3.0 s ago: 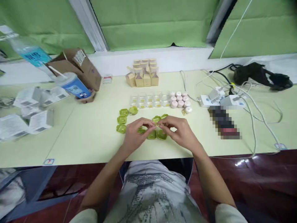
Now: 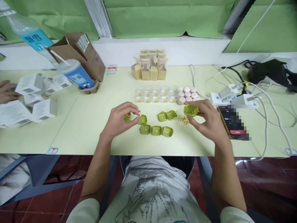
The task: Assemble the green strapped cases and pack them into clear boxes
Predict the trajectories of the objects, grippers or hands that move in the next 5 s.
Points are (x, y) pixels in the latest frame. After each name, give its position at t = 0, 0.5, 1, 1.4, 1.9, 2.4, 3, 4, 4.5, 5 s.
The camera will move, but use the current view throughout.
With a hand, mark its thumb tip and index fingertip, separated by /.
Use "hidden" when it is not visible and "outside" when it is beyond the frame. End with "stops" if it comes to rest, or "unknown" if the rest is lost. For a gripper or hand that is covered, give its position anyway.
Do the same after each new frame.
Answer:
green plastic case: (191, 110) (181, 108) (154, 116) (153, 116) (153, 116) (153, 116) (153, 116) (153, 116) (155, 116) (157, 115)
green plastic case: (128, 106) (128, 106) (128, 106) (128, 106) (128, 106) (128, 106) (128, 106) (130, 109) (139, 112) (140, 111)
green plastic case: (142, 120) (142, 120) (142, 120) (142, 120) (142, 120) (142, 120) (142, 120) (144, 114) (146, 110) (152, 104)
left hand: (139, 116)/(139, 116) (147, 116)/(147, 118) (152, 116)/(150, 116) (156, 120)/(158, 120) (140, 111)/(143, 112) (142, 113)/(144, 114) (125, 110)/(127, 109) (131, 112)/(129, 112) (138, 115)/(137, 120) (138, 114)/(137, 117)
right hand: (186, 116)/(185, 104) (179, 112)/(178, 110) (163, 113)/(159, 107) (190, 118)/(183, 114) (185, 119)/(184, 116) (180, 119)/(183, 110) (185, 119)/(184, 119) (145, 107)/(143, 110) (149, 113)/(149, 113) (167, 113)/(162, 117)

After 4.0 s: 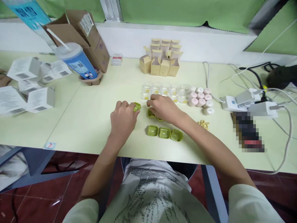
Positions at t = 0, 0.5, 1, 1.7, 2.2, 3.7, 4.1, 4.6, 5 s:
green plastic case: (152, 113) (159, 115) (166, 116) (175, 104) stops
green plastic case: (136, 107) (147, 110) (148, 110) (150, 108) (151, 109) (156, 103) stops
green plastic case: (132, 122) (132, 122) (132, 122) (132, 122) (132, 122) (132, 122) (132, 122) (133, 126) (141, 130)
green plastic case: (154, 113) (156, 110) (166, 104) stops
green plastic case: (180, 122) (180, 122) (180, 122) (180, 122) (180, 122) (180, 122) (180, 122) (183, 123) (190, 125)
green plastic case: hidden hidden hidden (187, 118) (182, 113) (183, 104) stops
left hand: (138, 110)/(135, 110) (145, 113)/(143, 119) (144, 113)/(143, 116) (145, 112)/(146, 114) (148, 114)/(147, 113) (145, 105)/(143, 104) (152, 82)/(152, 77) (133, 130)/(137, 127) (141, 137)/(144, 130)
right hand: (153, 106)/(151, 108) (158, 112)/(157, 112) (178, 114)/(171, 118) (190, 116)/(184, 114) (190, 116)/(179, 113) (188, 104)/(182, 104) (184, 77)/(180, 77) (195, 128)/(181, 127) (190, 133)/(182, 131)

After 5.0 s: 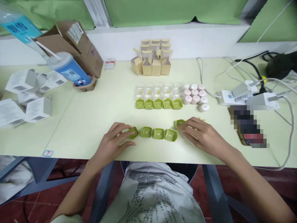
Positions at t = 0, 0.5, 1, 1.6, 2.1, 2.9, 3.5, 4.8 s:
green plastic case: (133, 133) (132, 129) (132, 130) (133, 130) (137, 126) (141, 112) (138, 112) (138, 112)
green plastic case: (179, 124) (179, 124) (181, 124) (180, 127) (178, 126) (175, 113) (168, 112) (168, 112)
green plastic case: (146, 132) (146, 132) (146, 130) (147, 130) (146, 126) (150, 113) stops
green plastic case: (159, 134) (159, 134) (157, 131) (158, 128) (158, 128) (158, 128) (158, 128) (178, 113)
green plastic case: (171, 135) (170, 131) (170, 131) (170, 131) (168, 126) (164, 114) (158, 113) (158, 113)
left hand: (134, 140)/(136, 133) (139, 136)/(142, 130) (154, 140)/(152, 132) (137, 139)/(142, 133) (142, 129)/(143, 132) (146, 117)/(146, 119) (142, 116)/(143, 113) (144, 118)/(137, 101)
right hand: (184, 132)/(176, 130) (173, 136)/(173, 135) (162, 137)/(159, 135) (176, 138)/(173, 132) (175, 129)/(174, 132) (171, 116)/(169, 118) (171, 116)/(162, 115) (181, 117)/(177, 114)

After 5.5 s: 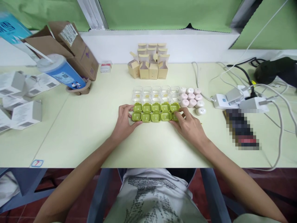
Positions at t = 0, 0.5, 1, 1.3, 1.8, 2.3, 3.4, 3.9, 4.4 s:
left hand: (143, 121)/(136, 106) (132, 85)/(129, 83) (137, 93)/(136, 84) (134, 91)/(133, 84) (127, 95)/(129, 88) (129, 96)/(130, 90) (130, 120)/(134, 120) (131, 123)/(133, 121) (133, 125)/(132, 126)
right hand: (172, 120)/(175, 115) (178, 87)/(174, 88) (168, 86)/(170, 87) (202, 40)/(199, 68) (185, 103)/(182, 106) (174, 111)/(175, 107) (192, 124)/(193, 118) (196, 126)/(197, 124) (207, 117)/(202, 113)

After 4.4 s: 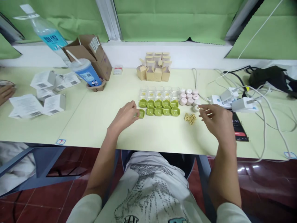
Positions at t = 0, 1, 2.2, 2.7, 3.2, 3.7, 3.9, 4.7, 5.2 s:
green plastic case: (141, 114) (158, 122) (161, 119) (162, 119) (161, 119) (168, 117) (165, 118) stops
small yellow strap: (200, 108) hidden hidden hidden hidden (165, 116) (164, 116) (160, 118) (160, 117)
left hand: (139, 116)/(138, 117) (160, 128)/(162, 113) (162, 114)/(157, 119) (163, 112)/(157, 118) (163, 112)/(156, 118) (162, 111)/(160, 118) (165, 116)/(159, 121) (160, 115)/(155, 122) (160, 115)/(155, 121)
right hand: (200, 110)/(197, 107) (164, 125)/(159, 126) (162, 120)/(162, 114) (162, 120)/(162, 114) (162, 118)/(162, 114) (171, 118)/(159, 108) (170, 119)/(158, 108) (167, 114)/(161, 113) (166, 113)/(159, 112)

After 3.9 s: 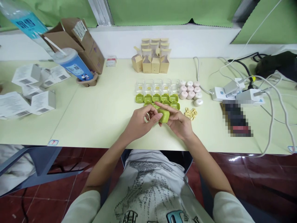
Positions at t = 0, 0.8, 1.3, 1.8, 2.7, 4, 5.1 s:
green plastic case: (163, 115) (163, 116) (162, 116) (137, 105) (165, 109) (138, 116) (138, 116)
small yellow strap: (162, 114) (158, 116) (157, 115) (133, 102) hidden hidden hidden
left hand: (163, 114)/(156, 119) (157, 113)/(152, 120) (157, 112)/(152, 120) (135, 100)/(132, 103) (136, 110)/(138, 112) (138, 103)/(136, 98) (140, 104)/(137, 97)
right hand: (169, 116)/(155, 105) (165, 112)/(158, 111) (164, 111)/(157, 109) (165, 108)/(163, 108) (158, 114)/(164, 102) (162, 115)/(156, 108) (163, 115)/(156, 107)

